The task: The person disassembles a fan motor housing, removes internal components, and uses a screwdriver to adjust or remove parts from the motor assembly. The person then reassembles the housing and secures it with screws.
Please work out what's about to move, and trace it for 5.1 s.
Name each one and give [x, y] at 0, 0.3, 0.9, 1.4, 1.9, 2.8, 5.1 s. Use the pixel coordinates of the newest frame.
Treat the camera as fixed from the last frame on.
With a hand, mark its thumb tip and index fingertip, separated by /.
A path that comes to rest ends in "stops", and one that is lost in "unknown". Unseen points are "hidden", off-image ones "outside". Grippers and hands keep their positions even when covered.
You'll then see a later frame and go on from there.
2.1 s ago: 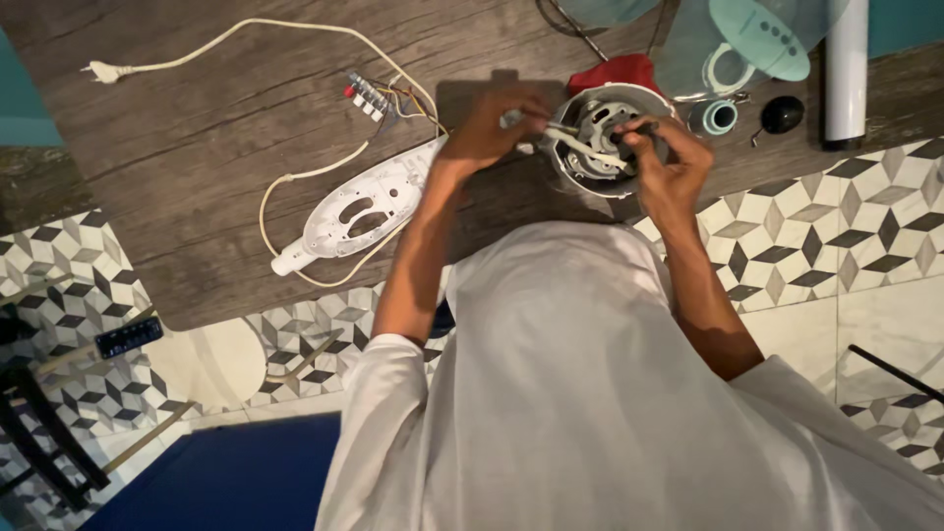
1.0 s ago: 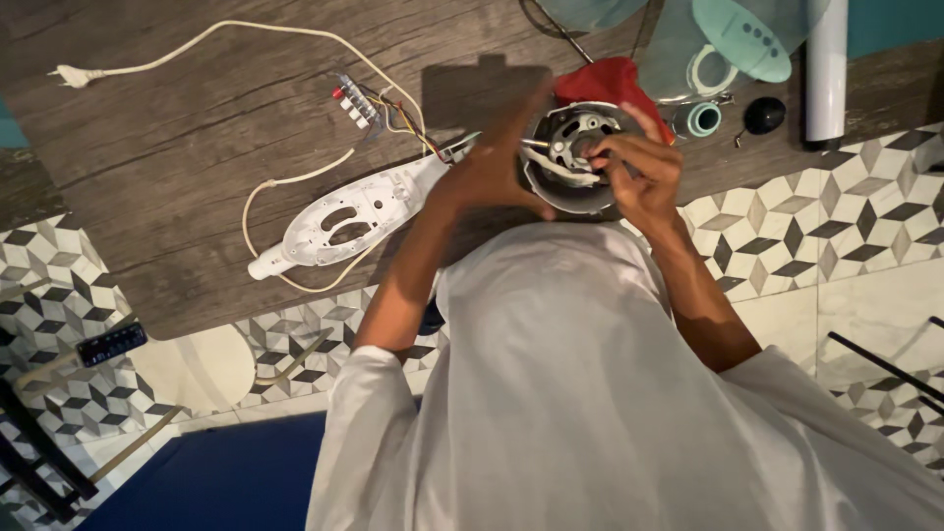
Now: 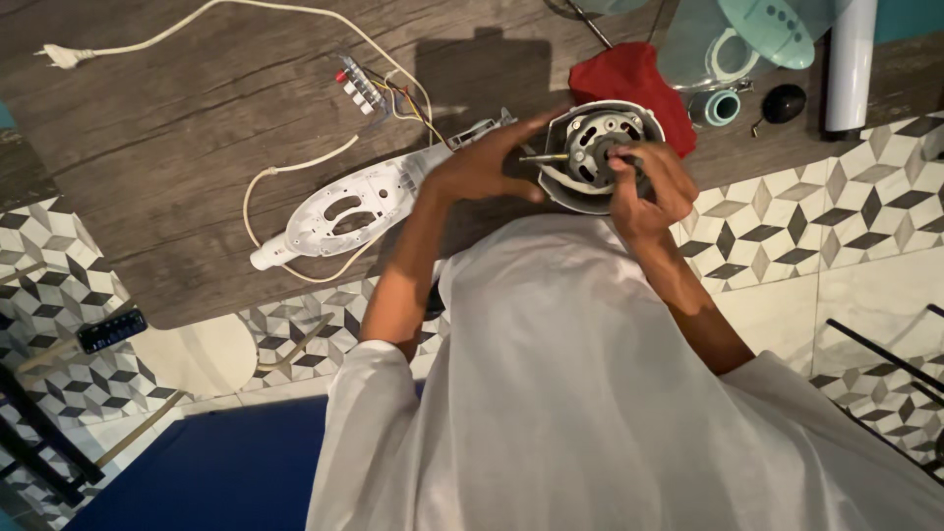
fan motor in white housing: [599, 155] [600, 156] [604, 151] [604, 155] [605, 146] [635, 143] [642, 126]
left hand: [540, 204]/[560, 111] [536, 161]/[553, 117] [541, 161]/[547, 125] [551, 169]/[542, 134] [532, 161]/[537, 140] [638, 183]/[628, 91] [630, 183]/[637, 89]
right hand: [622, 151]/[624, 148] [622, 152]/[626, 150] [614, 139]/[624, 140] [598, 148]/[605, 141] [613, 137]/[629, 121] [693, 128]/[658, 113] outside

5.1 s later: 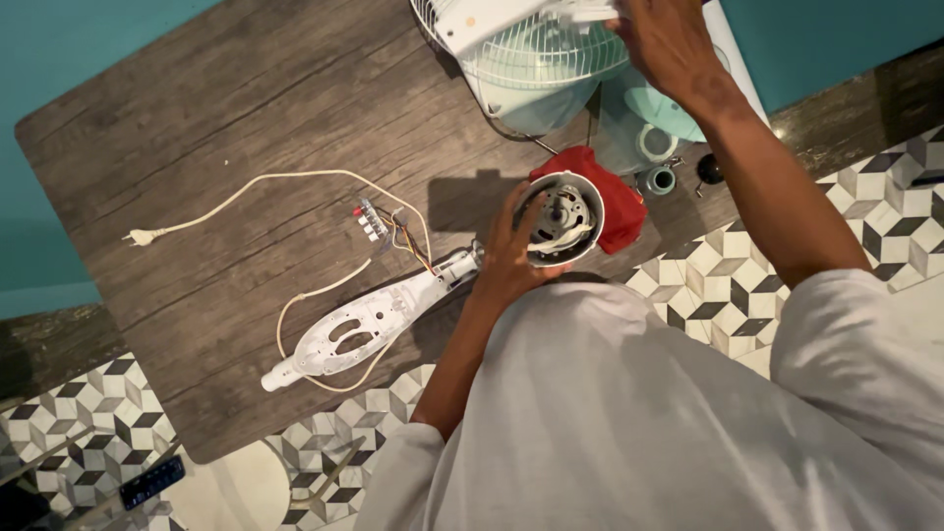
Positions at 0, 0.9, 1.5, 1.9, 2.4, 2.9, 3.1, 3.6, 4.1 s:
fan motor in white housing: [559, 218] [559, 251] [560, 233] [559, 227] [565, 233] [577, 232] [577, 235] [581, 244] [582, 243]
round white slotted motor cover: [584, 10] [570, 194] [565, 229] [556, 229] [563, 232] [573, 231] [571, 234] stops
left hand: [571, 263]/[541, 194] [546, 245]/[520, 190] [527, 232]/[519, 201] [512, 231]/[500, 206] [527, 235]/[511, 214] [544, 236]/[526, 203] [544, 236]/[528, 210] [532, 221]/[536, 208] [533, 225]/[539, 211]
right hand: [614, 25]/[624, 1] [583, 225]/[572, 223] [568, 285]/[544, 256] [572, 277]/[598, 193] [583, 277]/[607, 202] [610, 211]/[612, 194] [597, 196]/[589, 190] [600, 193]/[579, 198] [599, 189]/[574, 198]

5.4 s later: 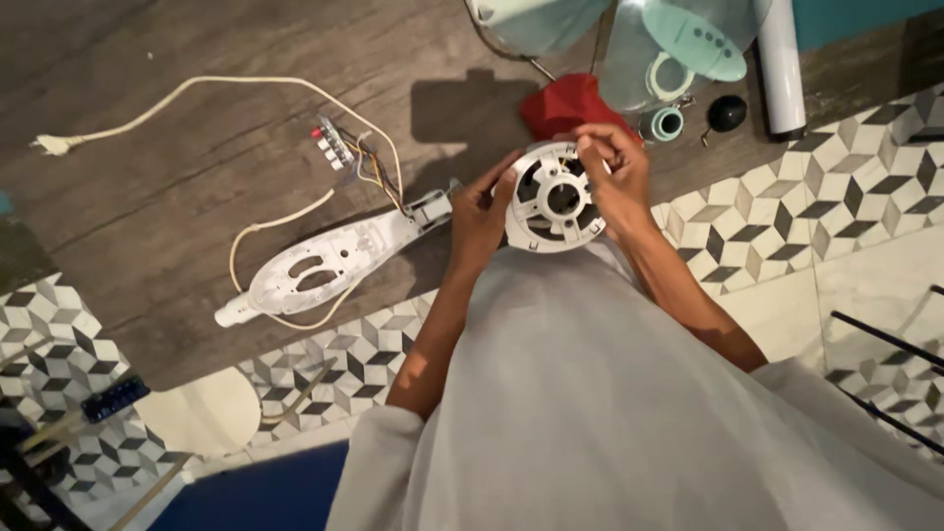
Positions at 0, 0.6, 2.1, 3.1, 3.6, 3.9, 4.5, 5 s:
fan motor in white housing: [561, 198] [556, 196] [560, 170] [563, 156] stops
round white slotted motor cover: [556, 196] [550, 195] [563, 179] [563, 153] stops
left hand: [513, 176]/[517, 159] [503, 188]/[506, 159] [517, 158]/[515, 146] [525, 199]/[538, 160] [535, 208]/[541, 180] [528, 191]/[536, 182] [521, 186]/[532, 170] [515, 183]/[529, 176]
right hand: [580, 140]/[575, 134] [572, 138]/[566, 139] [584, 124]/[580, 122] [589, 115]/[584, 105] [592, 126]/[586, 111] [592, 126]/[586, 113] [545, 196]/[605, 91] [546, 200]/[596, 101]

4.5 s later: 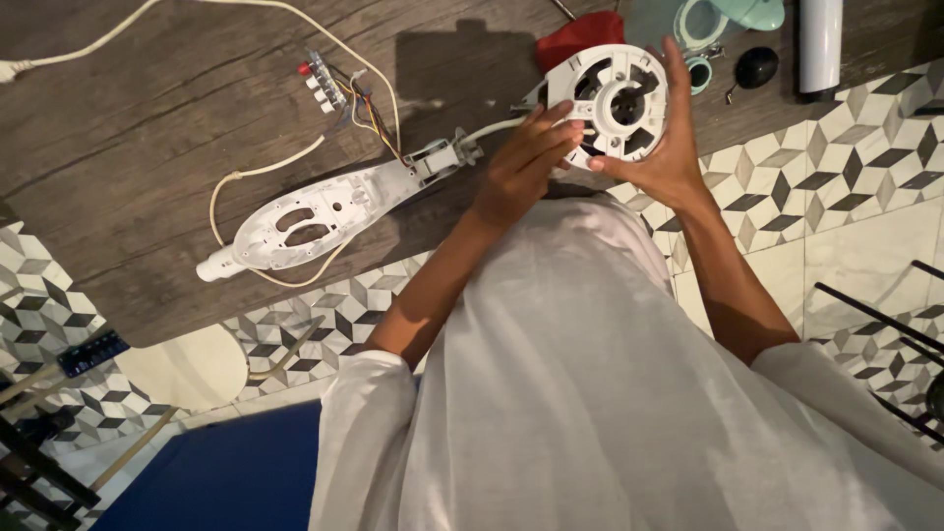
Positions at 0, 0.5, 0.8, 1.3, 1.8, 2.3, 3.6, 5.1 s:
fan motor in white housing: [611, 114] [611, 117] [613, 109] [615, 102] [608, 94] [623, 84] [590, 109] [645, 140]
round white slotted motor cover: [609, 106] [609, 113] [610, 104] [624, 90] [613, 83] [625, 74] [590, 103] [629, 133]
left hand: [561, 152]/[579, 135] [555, 148]/[574, 141] [559, 142]/[575, 132] [574, 150]/[598, 126] [602, 163]/[608, 133] [618, 142]/[622, 127] [608, 169]/[622, 147] [625, 137]/[661, 125]
right hand: [587, 164]/[669, 46] [587, 169]/[656, 57] [591, 162]/[662, 47] [646, 140]/[662, 77] [621, 140]/[664, 57] [646, 126]/[662, 64] [640, 131]/[637, 92] [686, 97]/[634, 68]

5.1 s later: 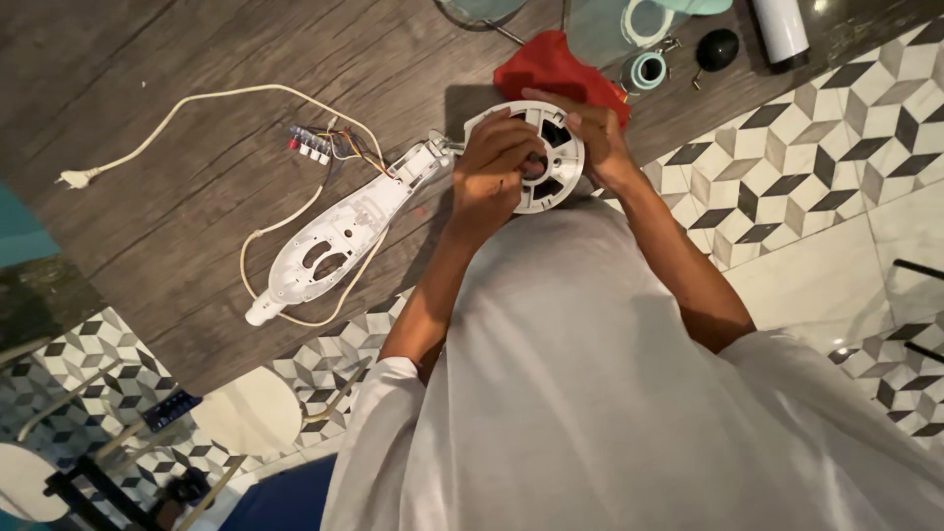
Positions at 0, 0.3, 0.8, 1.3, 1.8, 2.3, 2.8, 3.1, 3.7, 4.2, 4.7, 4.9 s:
fan motor in white housing: [543, 159] [540, 147] [537, 152] [533, 161] [527, 167] [519, 154] [517, 137] [518, 139] [503, 138] [499, 145] stops
round white slotted motor cover: [527, 156] [525, 143] [519, 148] [511, 159] [504, 163] [506, 150] [514, 134] [515, 134] [498, 135] [496, 143] stops
left hand: [516, 162]/[536, 146] [508, 142]/[523, 126] [510, 160]/[523, 145] [504, 175]/[529, 155] [492, 176]/[511, 155] [497, 150]/[510, 136] [520, 197]/[489, 153] [528, 193]/[491, 162] [524, 190]/[496, 169] [524, 200]/[492, 178] [520, 196]/[488, 173] [522, 201]/[491, 181]
right hand: [570, 115]/[533, 99] [570, 214]/[557, 89] [520, 198]/[543, 95] [515, 210]/[533, 106] [507, 184]/[521, 106] [511, 207]/[538, 96] [523, 182]/[552, 82] [532, 187]/[545, 152] [530, 181]/[526, 142] [529, 183]/[525, 154] [526, 178]/[514, 153] [540, 186]/[518, 162]

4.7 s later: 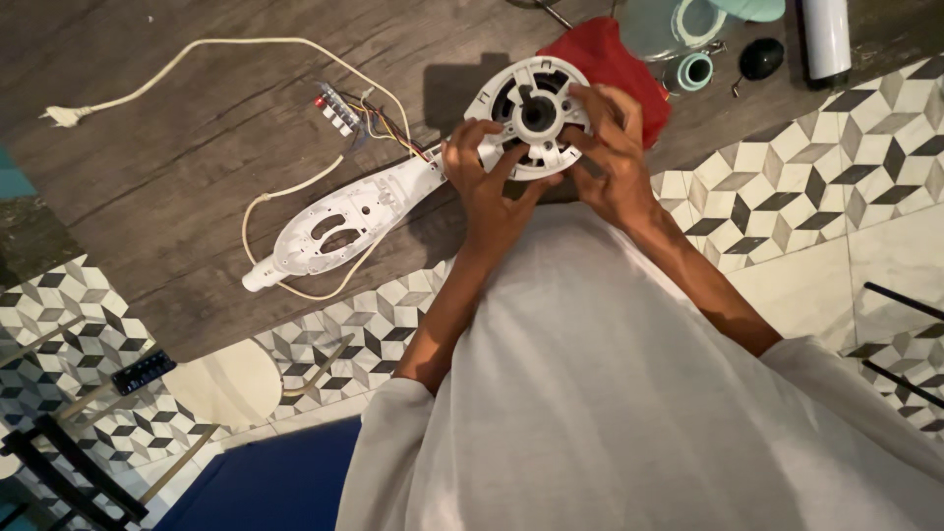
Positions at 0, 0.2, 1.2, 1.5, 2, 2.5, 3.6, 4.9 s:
fan motor in white housing: [535, 119] [536, 124] [554, 112] [551, 128] [540, 144] [545, 139] [555, 144] [558, 122]
round white slotted motor cover: [533, 117] [533, 123] [536, 137] [539, 132] [537, 142] [542, 138] [538, 142] [542, 152]
left hand: [560, 178]/[529, 150] [562, 183]/[531, 159] [552, 140]/[562, 132] [553, 140]/[551, 116] [531, 185]/[529, 169] [547, 210]/[537, 181] [550, 152]/[558, 145] [551, 156]/[570, 150]
right hand: [565, 160]/[560, 131] [577, 169]/[561, 141] [571, 189]/[560, 159] [574, 183]/[563, 155] [584, 181]/[560, 160] [588, 182]/[570, 168] [541, 206]/[587, 107] [527, 219]/[575, 95]

